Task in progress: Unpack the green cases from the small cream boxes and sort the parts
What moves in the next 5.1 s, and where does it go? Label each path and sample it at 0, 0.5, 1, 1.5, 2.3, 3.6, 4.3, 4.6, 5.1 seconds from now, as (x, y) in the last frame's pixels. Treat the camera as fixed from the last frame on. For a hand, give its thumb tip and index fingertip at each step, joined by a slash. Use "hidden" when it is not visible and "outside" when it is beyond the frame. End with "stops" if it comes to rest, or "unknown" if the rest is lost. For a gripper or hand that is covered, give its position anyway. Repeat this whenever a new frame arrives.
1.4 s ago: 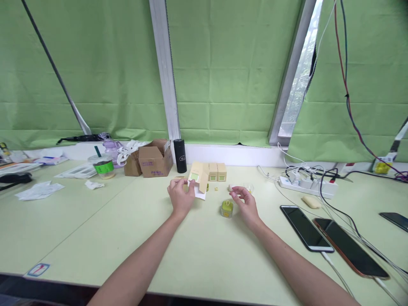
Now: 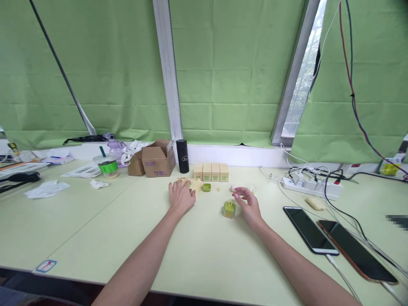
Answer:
green case lid: (229, 207) (229, 207) (229, 207) (231, 205) (226, 194) (230, 192) (226, 197) stops
clear plastic case base: (229, 213) (229, 213) (229, 213) (231, 213) (228, 200) (233, 197) (230, 199) (230, 202) (230, 203)
left hand: (193, 191)/(190, 183) (193, 190)/(188, 183) (199, 189)/(195, 180) (225, 216)/(231, 199) (224, 196)/(222, 189) (221, 193)/(224, 189) (222, 194)/(222, 193) (221, 195)/(220, 197) (221, 196)/(221, 199)
right hand: (235, 193)/(235, 191) (234, 194)/(234, 192) (236, 195)/(235, 194) (238, 201)/(235, 199) (229, 200)/(229, 196) (236, 197)/(234, 191) (228, 205)/(233, 192) stops

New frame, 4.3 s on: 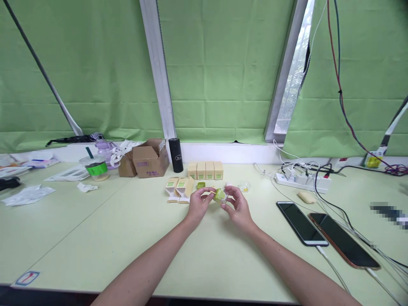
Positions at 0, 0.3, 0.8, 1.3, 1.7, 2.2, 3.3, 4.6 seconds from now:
green case lid: (219, 196) (219, 197) (219, 197) (208, 189) (209, 190) (209, 191) (210, 191) (213, 195)
clear plastic case base: (222, 197) (222, 201) (222, 201) (226, 194) (253, 174) (252, 185) hidden (251, 186)
left hand: (215, 193)/(215, 192) (214, 194)/(213, 196) (214, 195)/(214, 198) (204, 185)/(202, 189) (206, 187)/(203, 190) (207, 188)/(204, 190) (208, 188)/(205, 192) (213, 192)/(213, 197)
right hand: (221, 204)/(226, 190) (220, 206)/(224, 191) (220, 206)/(221, 193) (227, 199)/(227, 188) (254, 180)/(252, 170) (256, 190)/(252, 181) (245, 185)/(243, 174) (223, 202)/(215, 192)

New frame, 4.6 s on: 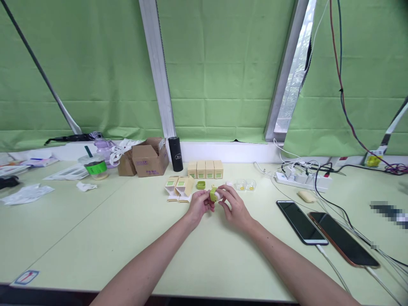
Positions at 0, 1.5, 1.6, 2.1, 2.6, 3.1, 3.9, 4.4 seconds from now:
left hand: (213, 191)/(213, 197) (217, 195)/(217, 188) (218, 195)/(218, 188) (218, 195)/(219, 189) (218, 197)/(219, 192) (217, 196)/(221, 193) (217, 197)/(218, 192) (216, 200)/(216, 190)
right hand: (223, 201)/(215, 191) (221, 196)/(223, 192) (221, 198)/(224, 192) (223, 201)/(222, 190) (223, 202)/(217, 195) (223, 200)/(216, 196) (226, 201)/(217, 195) (226, 200)/(221, 187)

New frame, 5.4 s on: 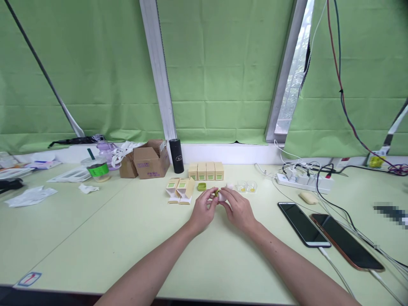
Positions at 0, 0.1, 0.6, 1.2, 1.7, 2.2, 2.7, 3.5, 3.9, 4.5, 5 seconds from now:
small pale pink insert: (221, 197) (221, 197) (221, 199) (220, 197) (223, 196) (224, 193) (234, 187) (233, 177) (221, 181) (220, 185) (220, 186)
left hand: (218, 197)/(219, 189) (217, 197)/(219, 189) (217, 197)/(221, 192) (218, 197)/(224, 197) (222, 203)/(220, 193) (222, 200)/(218, 193) (215, 194)/(210, 186) stops
right hand: (224, 200)/(218, 191) (223, 201)/(217, 192) (224, 201)/(217, 194) (225, 203)/(218, 197) (223, 199)/(221, 195) (225, 193)/(223, 191) (238, 185)/(231, 187) (230, 181)/(232, 170) (226, 185)/(220, 177) (224, 188)/(222, 187) (232, 188)/(229, 184)

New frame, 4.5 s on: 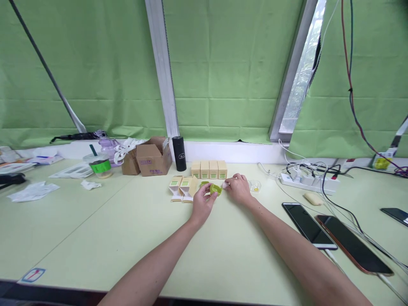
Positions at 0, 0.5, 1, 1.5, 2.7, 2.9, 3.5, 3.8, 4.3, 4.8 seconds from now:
green case lid: (215, 189) (216, 189) (216, 190) (216, 189) (221, 193) (222, 193) (229, 195) (228, 193) (229, 194) (230, 196)
left hand: (218, 192)/(213, 185) (218, 192)/(214, 185) (219, 192)/(214, 185) (218, 191)/(214, 185) (225, 200)/(218, 188) (226, 201)/(219, 189) (229, 199)/(226, 195) (227, 196)/(225, 196) (223, 194)/(220, 199) (225, 199)/(223, 198)
right hand: (228, 187)/(226, 186) (236, 188)/(233, 183) (236, 188)/(232, 179) (230, 187)/(227, 183) (225, 203)/(226, 190) (226, 202)/(226, 189) (230, 201)/(232, 189) stops

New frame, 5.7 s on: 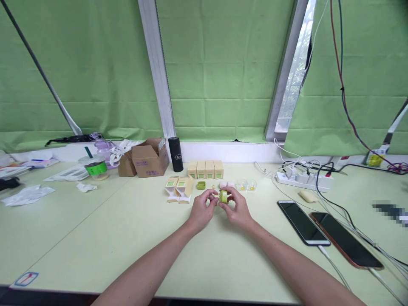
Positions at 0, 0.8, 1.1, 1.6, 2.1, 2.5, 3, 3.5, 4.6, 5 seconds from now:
left hand: (217, 198)/(218, 196) (216, 199)/(217, 200) (216, 199)/(217, 200) (217, 198)/(217, 192) (218, 199)/(216, 187) (219, 200)/(218, 189) (220, 202)/(221, 192) stops
right hand: (221, 203)/(220, 191) (219, 205)/(218, 193) (219, 206)/(219, 194) (219, 201)/(218, 189) (223, 199)/(221, 184) (224, 201)/(219, 189) (226, 198)/(219, 198) (227, 198)/(221, 200) stops

